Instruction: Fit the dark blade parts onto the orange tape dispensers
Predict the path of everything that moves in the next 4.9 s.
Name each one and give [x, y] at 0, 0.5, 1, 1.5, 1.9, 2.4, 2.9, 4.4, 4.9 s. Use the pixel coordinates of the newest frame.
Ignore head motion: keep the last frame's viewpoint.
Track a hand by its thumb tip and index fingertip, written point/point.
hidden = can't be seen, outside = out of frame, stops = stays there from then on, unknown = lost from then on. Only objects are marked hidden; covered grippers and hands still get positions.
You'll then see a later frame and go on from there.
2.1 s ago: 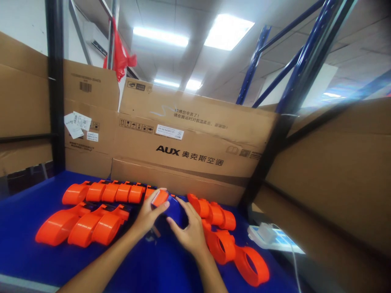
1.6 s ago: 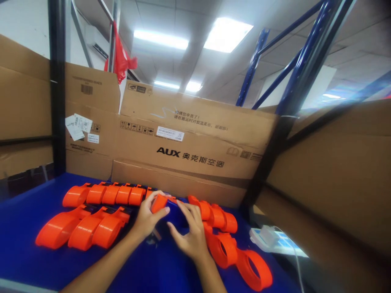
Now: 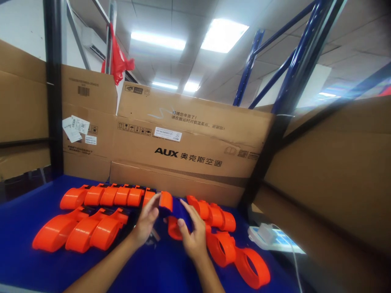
orange tape dispenser: [170, 213] [166, 213] [182, 202] [195, 203] [191, 208] [184, 211] stops
orange tape dispenser: [220, 247] [220, 247] [220, 247] [220, 247] [220, 247] [220, 247] [213, 240] [144, 217] [151, 226]
dark blue plastic cover: [180, 211] [158, 198] [171, 179] hidden hidden hidden hidden hidden hidden
left hand: [158, 205]/[161, 193] [149, 191]/[150, 198] [152, 191]/[156, 189] [152, 194]/[156, 196] [153, 194]/[157, 197] [153, 195]/[158, 197] [157, 198]/[160, 200] [152, 192]/[157, 207] [162, 198]/[166, 207]
right hand: [180, 217]/[182, 199] [172, 228]/[177, 201] [190, 208]/[192, 201] [192, 202]/[197, 205] [187, 204]/[194, 203] [204, 206]/[204, 199] [211, 231]/[216, 230] [163, 225]/[162, 224] [185, 197]/[184, 198]

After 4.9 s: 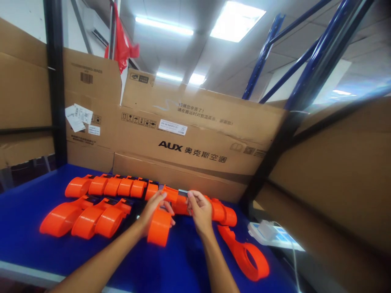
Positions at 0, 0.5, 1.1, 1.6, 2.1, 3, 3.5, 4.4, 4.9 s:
orange tape dispenser: [161, 221] [162, 222] [162, 221] [161, 221] [167, 224] [168, 223] [164, 225] [151, 209] [163, 226]
small metal blade: [183, 193] [183, 193] [184, 196] [183, 195] [184, 196] [181, 191] [174, 190] [158, 178] hidden
left hand: [166, 191]/[169, 200] [165, 193]/[170, 210] [165, 193]/[171, 212] [164, 191]/[170, 211] [168, 193]/[171, 208] [169, 193]/[170, 194] [170, 195]/[172, 196] [154, 182]/[157, 193] [170, 196]/[171, 196]
right hand: [189, 192]/[187, 192] [189, 194]/[187, 194] [190, 194]/[188, 195] [188, 196]/[187, 198] [190, 195]/[188, 195] [191, 196]/[189, 193] [182, 199]/[179, 194] [160, 219]/[160, 213] [183, 200]/[184, 192]

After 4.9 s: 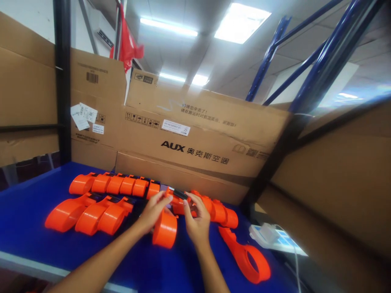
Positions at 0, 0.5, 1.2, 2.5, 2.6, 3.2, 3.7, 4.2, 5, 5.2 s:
orange tape dispenser: [166, 224] [168, 229] [166, 230] [167, 231] [167, 231] [169, 228] [168, 228] [167, 229] [167, 241] [165, 239]
black blade part: [180, 195] [174, 197] [172, 198] [173, 198] [173, 198] [172, 196] [172, 196] [171, 196] hidden hidden
small blue plastic clip: hidden hidden hidden [187, 203] [187, 202] [187, 202] [181, 203] [178, 202] [178, 210] [174, 204]
left hand: [173, 196]/[173, 196] [176, 205]/[176, 196] [174, 204]/[172, 192] [176, 203]/[173, 197] [176, 203]/[173, 197] [176, 201]/[173, 196] [175, 201]/[172, 194] [174, 200]/[172, 194] [183, 216]/[184, 201] [181, 207]/[183, 199]
right hand: [185, 200]/[186, 192] [181, 203]/[180, 192] [195, 226]/[197, 221] [189, 202]/[188, 195] [190, 202]/[189, 197] [186, 204]/[189, 202] [180, 206]/[184, 204] [180, 207]/[180, 205] [184, 204]/[183, 201] [182, 203]/[182, 204]

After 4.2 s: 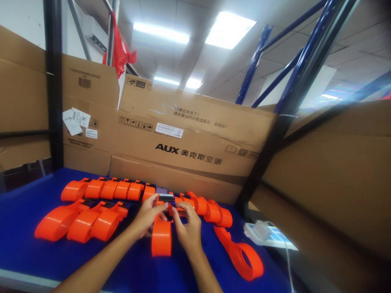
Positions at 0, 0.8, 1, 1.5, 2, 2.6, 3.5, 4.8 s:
orange tape dispenser: [162, 231] [162, 244] [160, 242] [154, 226] [159, 225] [164, 253] [171, 228] [165, 200]
small blue plastic clip: [173, 204] [173, 211] [168, 206] [156, 190] [155, 190] [175, 215] [165, 198] hidden
left hand: [168, 202]/[166, 196] [177, 217]/[179, 203] [175, 208]/[178, 201] [155, 189]/[166, 191] [155, 188]/[163, 189] [174, 213]/[179, 210] [165, 200]/[164, 193] [166, 202]/[165, 186]
right hand: [174, 208]/[175, 206] [178, 206]/[177, 202] [176, 205]/[176, 205] [165, 216]/[165, 212] [166, 219]/[168, 218] [188, 204]/[190, 205] unknown

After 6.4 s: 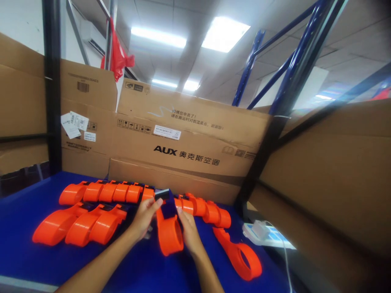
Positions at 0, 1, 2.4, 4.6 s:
orange tape dispenser: [169, 230] [214, 216] [214, 241] [214, 241]
orange tape dispenser: [198, 205] hidden [198, 205] [144, 203]
left hand: [162, 199]/[163, 201] [153, 190]/[161, 195] [153, 193]/[161, 197] [142, 183]/[143, 193]
right hand: [181, 209]/[171, 204] [223, 208]/[220, 210] [202, 213]/[194, 198] [174, 229]/[164, 226]

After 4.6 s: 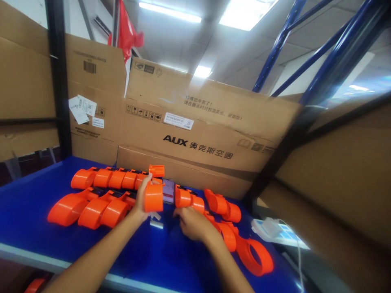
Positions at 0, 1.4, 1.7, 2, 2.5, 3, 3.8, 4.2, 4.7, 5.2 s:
orange tape dispenser: [154, 193] hidden [167, 212] [167, 212] [167, 214] [174, 215] [171, 217] [158, 200] [152, 191] [160, 199]
small metal blade: hidden [186, 192] [189, 188] [191, 187] [189, 189] [186, 185] [179, 184] [165, 172] [155, 167] [163, 169]
right hand: [183, 220]/[172, 216] [192, 192]/[191, 192] [196, 190]/[195, 189] [196, 190]/[195, 188] [193, 191]/[192, 192] [194, 190]/[194, 187] [188, 194]/[185, 187] [173, 201]/[170, 191] [163, 215]/[155, 214] [160, 213]/[156, 206]

